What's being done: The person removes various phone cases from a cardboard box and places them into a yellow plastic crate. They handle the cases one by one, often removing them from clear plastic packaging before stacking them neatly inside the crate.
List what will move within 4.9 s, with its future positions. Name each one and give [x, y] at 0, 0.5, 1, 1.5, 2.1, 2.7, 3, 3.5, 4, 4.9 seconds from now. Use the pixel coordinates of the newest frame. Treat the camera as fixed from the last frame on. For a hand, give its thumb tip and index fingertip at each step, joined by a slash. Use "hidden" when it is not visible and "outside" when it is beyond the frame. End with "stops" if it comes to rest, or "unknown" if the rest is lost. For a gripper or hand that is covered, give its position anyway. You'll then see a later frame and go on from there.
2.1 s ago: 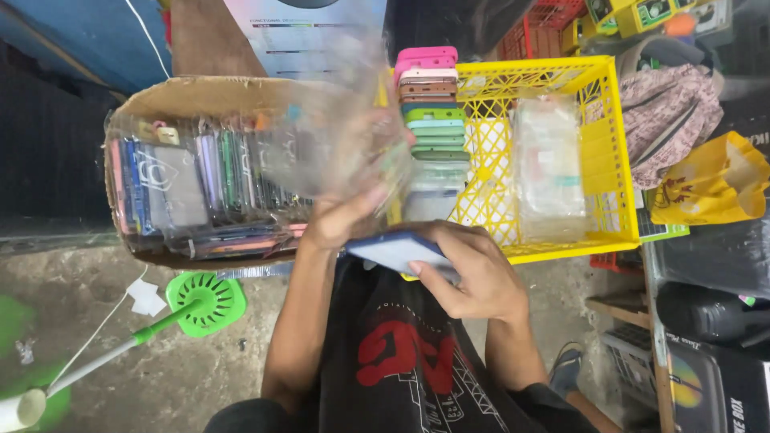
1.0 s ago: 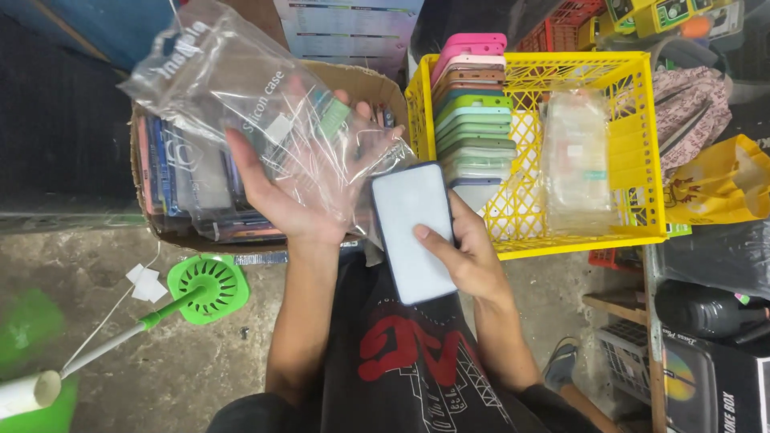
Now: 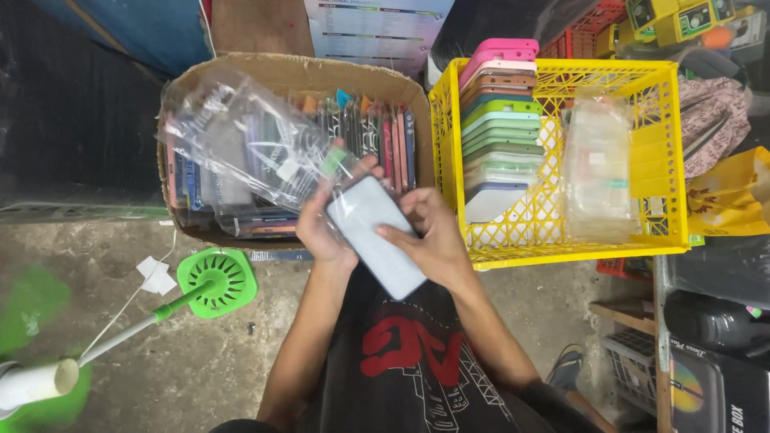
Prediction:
dark-rimmed phone case with white insert: [379, 237] [345, 212] [346, 165] [233, 147] [189, 158] stops
clear bag printed Silicon case: [265, 150] [282, 165] [339, 164] [225, 140] [187, 155] stops
plain clear plastic bag: [598, 168] [598, 168] [598, 168] [598, 168] [598, 168] [598, 168] [607, 164] [653, 146] [499, 134] [342, 122]
left hand: [320, 190]/[341, 141] [279, 178]/[329, 141] [368, 198]/[368, 186] [235, 167]/[208, 138] [317, 197]/[285, 165] [426, 209]/[400, 178] [435, 214]/[423, 193] [492, 226]/[492, 216] [500, 204]/[482, 123] [361, 152]/[363, 112]
right hand: [383, 230]/[408, 203] [376, 281]/[369, 215] [385, 228]/[399, 186] [436, 251]/[437, 228] [565, 211]/[570, 188] [557, 211]/[575, 182] [590, 204]/[592, 199] [653, 184]/[657, 181] [540, 231]/[549, 224] [470, 219]/[479, 201]

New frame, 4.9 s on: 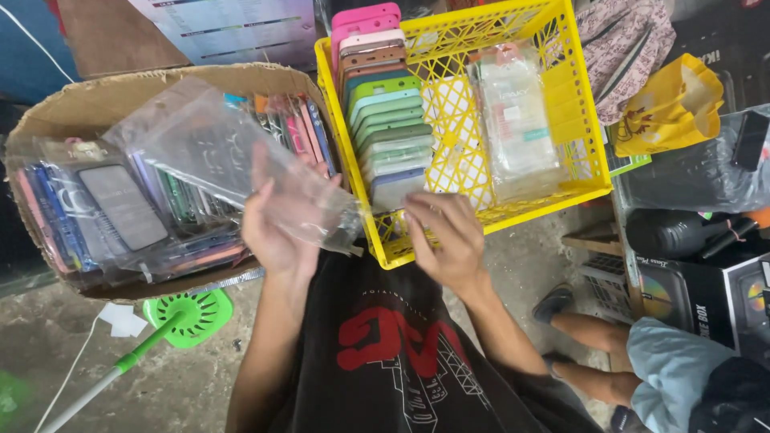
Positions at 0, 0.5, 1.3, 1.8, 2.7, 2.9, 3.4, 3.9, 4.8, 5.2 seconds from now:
blue phone case with white insert: [398, 189] [397, 209] [411, 213] [437, 222] [388, 305] [383, 314] [372, 284] [362, 254] [315, 213] [286, 222]
plain clear plastic bag: [235, 162] [216, 179] [225, 192] [235, 190] [271, 188] [281, 192] [268, 202] [293, 207] [309, 227] [273, 241]
left hand: [266, 188]/[265, 139] [244, 203]/[243, 151] [264, 211]/[259, 158] [259, 215]/[257, 154] [308, 232]/[320, 154] [304, 247]/[333, 174] [286, 236]/[333, 170] [323, 239]/[363, 190] [309, 225]/[352, 172] [297, 221]/[316, 201]
right hand: [402, 224]/[403, 207] [410, 218]/[406, 188] [414, 219]/[420, 202] [447, 224]/[457, 203] [376, 281]/[374, 251] [395, 306]/[379, 262] [395, 283]/[394, 243] [384, 250]/[415, 222] [366, 260]/[348, 254] [347, 264]/[333, 253]

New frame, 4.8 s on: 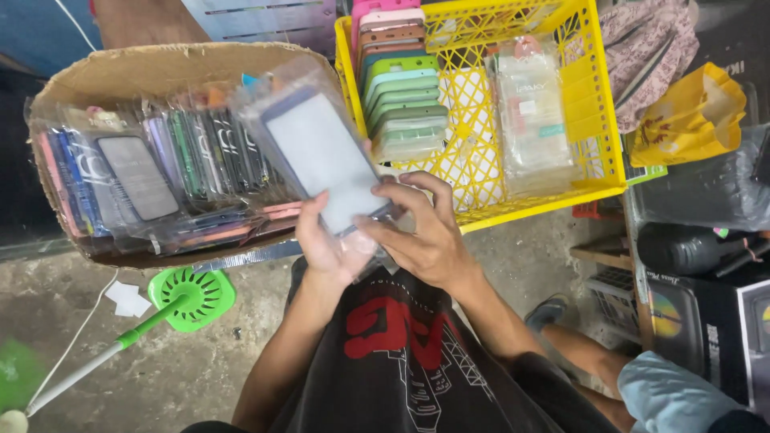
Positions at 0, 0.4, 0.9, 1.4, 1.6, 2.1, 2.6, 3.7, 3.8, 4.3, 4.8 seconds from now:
blue phone case with white insert: [325, 160] [307, 173] [158, 169] [159, 178] stops
plain clear plastic bag: [318, 150] [300, 175] [154, 169] [159, 178] [161, 185] stops
clear iPAKY bag: [532, 117] [532, 117] [532, 117] [532, 117] [537, 105] [538, 105] [645, 88] [277, 177] [272, 164] [212, 130] [202, 145]
white printed paper card: [418, 204] [418, 204] [418, 204] [418, 204] [418, 204] [418, 204] [418, 204] [418, 204] [418, 204] [418, 204] [402, 191]
left hand: [318, 193]/[363, 146] [306, 193]/[326, 176] [165, 184]/[133, 167] [216, 186]/[170, 160] [238, 184]/[197, 160] [274, 176]/[246, 150] [305, 181]/[295, 164] [294, 206]/[299, 140] [294, 200]/[326, 153] [267, 188]/[275, 152] [262, 195]/[260, 146]
right hand: [373, 232]/[355, 222] [353, 237]/[340, 224] [465, 196]/[463, 190] [512, 160]/[565, 118] [518, 158]/[549, 137] [521, 158]/[544, 151] [648, 133]/[642, 128] [373, 253]/[377, 249] [365, 262]/[367, 239] [414, 265]/[406, 234] [425, 214]/[413, 197]

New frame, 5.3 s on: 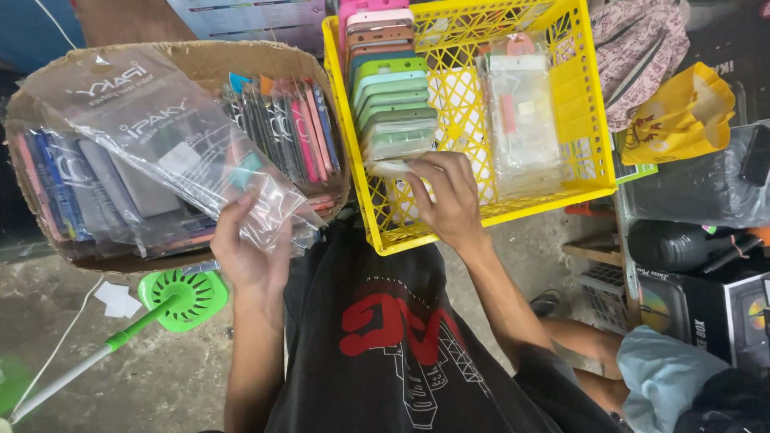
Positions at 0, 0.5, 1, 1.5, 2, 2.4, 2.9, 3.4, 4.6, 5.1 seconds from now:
clear iPAKY bag: [172, 144] [165, 141] [169, 151] [175, 147] [188, 144] [185, 127] [192, 105] [259, 114] [191, 108] [163, 116]
clear phone case with white insert: [401, 149] [401, 149] [395, 160] [395, 158] [409, 171] [432, 194] [351, 256] [348, 256] [319, 219] [316, 220]
left hand: [244, 199]/[243, 151] [240, 194]/[242, 152] [239, 200]/[239, 156] [243, 199]/[242, 154] [250, 195]/[248, 151] [248, 180]/[262, 134] [269, 201]/[253, 108] [292, 219]/[320, 133] [269, 210]/[302, 124] [253, 226]/[277, 122]
right hand: [410, 175]/[414, 163] [413, 172]/[433, 147] [413, 168]/[420, 154] [401, 166]/[422, 147] [419, 181]/[422, 157] [452, 192]/[454, 161] [368, 243]/[355, 204] [352, 260]/[341, 202] [378, 244]/[365, 216] [372, 251]/[366, 217]

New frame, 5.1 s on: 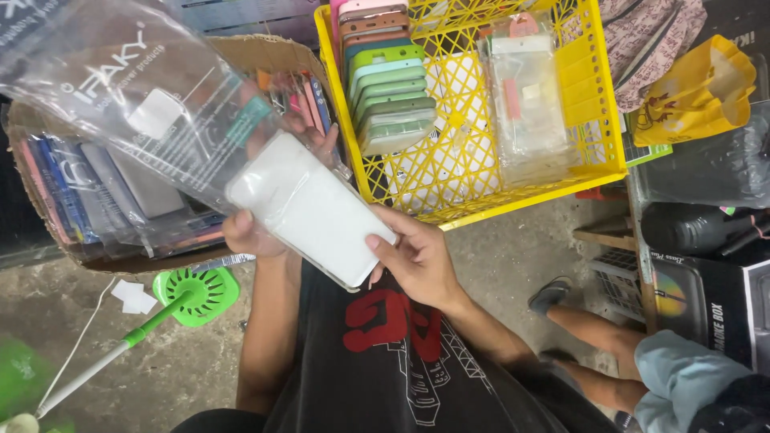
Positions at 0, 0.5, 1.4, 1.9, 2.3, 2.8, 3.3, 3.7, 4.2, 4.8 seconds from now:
clear iPAKY bag: [150, 108] [137, 145] [210, 138] [238, 153] [265, 169] [280, 200] [260, 196] [256, 211] [153, 158] [149, 166]
clear phone case with white insert: [313, 210] [316, 228] [288, 185] [274, 176] [286, 181] [288, 197] [271, 193] [272, 209] [158, 162] [150, 167]
left hand: [244, 217]/[267, 112] [219, 241]/[215, 129] [259, 201]/[302, 131] [252, 185]/[309, 132] [269, 168]/[315, 145] [217, 189]/[304, 167] [224, 185]/[301, 164] [218, 179]/[300, 160] [166, 174]/[133, 170] [195, 190]/[121, 165]
right hand: [369, 241]/[363, 207] [374, 257]/[370, 225] [363, 258]/[363, 195] [344, 231]/[347, 198] [343, 212]/[340, 201] [323, 215]/[308, 203] [322, 213]/[310, 201] [326, 249]/[321, 243] [445, 201]/[441, 195] [507, 151]/[545, 114]

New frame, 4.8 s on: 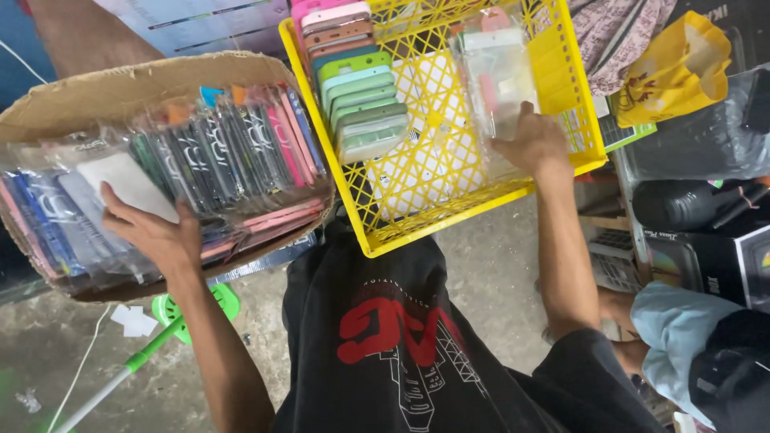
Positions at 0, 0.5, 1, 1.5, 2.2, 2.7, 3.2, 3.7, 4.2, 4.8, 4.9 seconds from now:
clear iPAKY bag: [126, 192] [114, 205] stops
clear phone case with white insert: [129, 192] [114, 205] stops
clear bag with pink hang tab: [500, 87] [525, 70] [259, 136] [171, 177] [132, 171] [103, 163] [114, 172] [147, 144] [159, 156] [257, 154] [217, 147]
green-edged phone case with white insert: [373, 142] [373, 142] [369, 143] [365, 145] [443, 171] [374, 219] [358, 201] [288, 187] [235, 184] [262, 153] [224, 145]
left hand: [179, 211]/[99, 193] [233, 191]/[211, 174] [342, 217]/[290, 130] [215, 185]/[198, 141] [132, 234]/[162, 141] [149, 250]/[176, 133] [201, 232]/[198, 129] [281, 212]/[293, 140] [235, 225]/[268, 139] [286, 209]/[285, 179] [262, 198]/[239, 168]
right hand: [489, 144]/[524, 105] [529, 113]/[542, 118] [399, 208]/[396, 193] [378, 172]/[372, 151] [493, 180]/[499, 168] [421, 197]/[412, 179] [415, 199]/[411, 174] [369, 214]/[341, 191] [331, 245]/[326, 200] [342, 230]/[347, 223] [344, 231]/[343, 215]

